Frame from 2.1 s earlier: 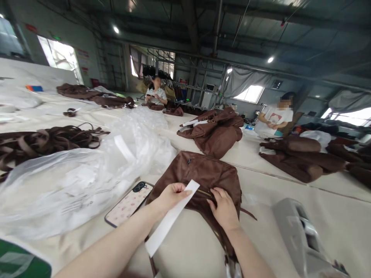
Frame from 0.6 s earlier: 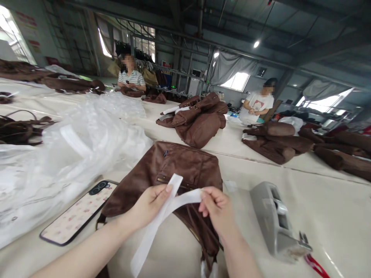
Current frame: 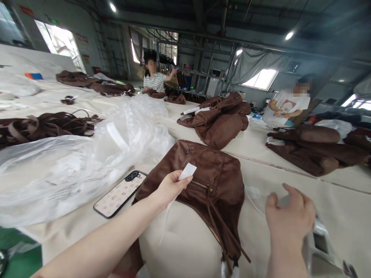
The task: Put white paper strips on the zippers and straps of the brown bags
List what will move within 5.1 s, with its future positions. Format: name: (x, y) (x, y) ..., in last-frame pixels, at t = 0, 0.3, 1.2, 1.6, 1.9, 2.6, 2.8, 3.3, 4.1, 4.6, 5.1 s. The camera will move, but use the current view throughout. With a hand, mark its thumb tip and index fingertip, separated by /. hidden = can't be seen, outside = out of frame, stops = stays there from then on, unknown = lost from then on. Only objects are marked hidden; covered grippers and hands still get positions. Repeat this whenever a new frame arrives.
white paper strip: (171, 201) (176, 201) (174, 219) (174, 218) (173, 221) (186, 243) (185, 238) (189, 227) (183, 209) (183, 208) hidden
left hand: (194, 176)/(186, 184) (200, 189)/(193, 195) (201, 215)/(200, 227) (204, 207)/(201, 220) (205, 207)/(202, 218) (206, 217)/(203, 234) (204, 212)/(202, 234) (205, 200)/(197, 215) (208, 188)/(199, 198) (204, 190)/(203, 195) (204, 194)/(204, 196)
right hand: (273, 194)/(283, 186) (201, 216)/(210, 225) (233, 189)/(231, 190) (220, 192)/(216, 192) (218, 191)/(211, 194) (213, 194)/(216, 183) (207, 200)/(201, 194) (215, 199)/(208, 186) (214, 191)/(211, 191) (211, 195)/(206, 191) (209, 195)/(206, 198)

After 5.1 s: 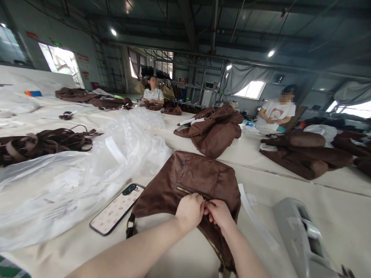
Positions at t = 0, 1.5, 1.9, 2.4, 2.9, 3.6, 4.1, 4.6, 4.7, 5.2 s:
white paper strip: hidden (179, 230) (178, 235) (175, 235) (172, 236) (173, 235) (180, 246) (176, 252) (176, 253) (180, 248)
small piece of clear tape: hidden (326, 261) (346, 275) outside (201, 202) hidden hidden hidden hidden hidden
left hand: (201, 204)/(202, 206) (206, 199)/(201, 208) (208, 201)/(201, 209) (208, 200)/(202, 211) (203, 206)/(201, 212) (204, 209)/(199, 214) (204, 201)/(207, 217) (200, 216)/(201, 215) (200, 219)/(203, 216) (200, 204)/(201, 213)
right hand: (207, 205)/(204, 209) (346, 265)/(335, 269) outside (337, 275)/(334, 272) (200, 199)/(204, 206) (200, 208)/(199, 214) (204, 209)/(204, 218) (211, 195)/(207, 215) (209, 198)/(207, 215) (203, 205)/(203, 214)

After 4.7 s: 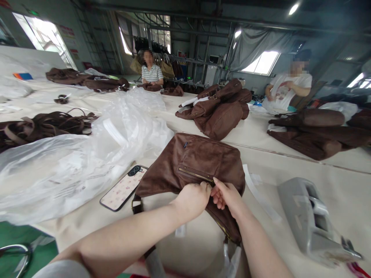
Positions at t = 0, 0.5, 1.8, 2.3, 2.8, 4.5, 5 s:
brown bag with front zipper pocket: (199, 166) (198, 166) (202, 172) (202, 172) (202, 172) hidden (282, 109)
white paper strip: (181, 227) (185, 224) (207, 223) (207, 223) (207, 223) hidden (260, 110)
left hand: (204, 197)/(207, 194) (204, 184)/(205, 192) (217, 203)/(208, 159) unknown
right hand: (213, 178)/(211, 194) (207, 185)/(207, 192) (243, 168)/(236, 175) (242, 170)/(237, 175) (239, 176)/(244, 179) unknown

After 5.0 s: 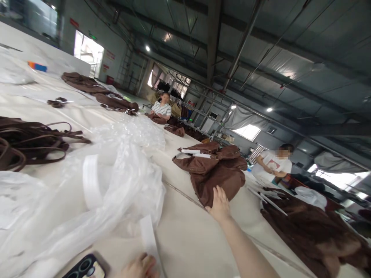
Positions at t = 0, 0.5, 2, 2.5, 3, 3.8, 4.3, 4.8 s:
brown bag with gold zipper pull: (216, 184) (221, 183) outside (239, 272) outside outside outside outside
right hand: (211, 207)/(214, 191) (220, 204)/(217, 208) outside outside outside unknown

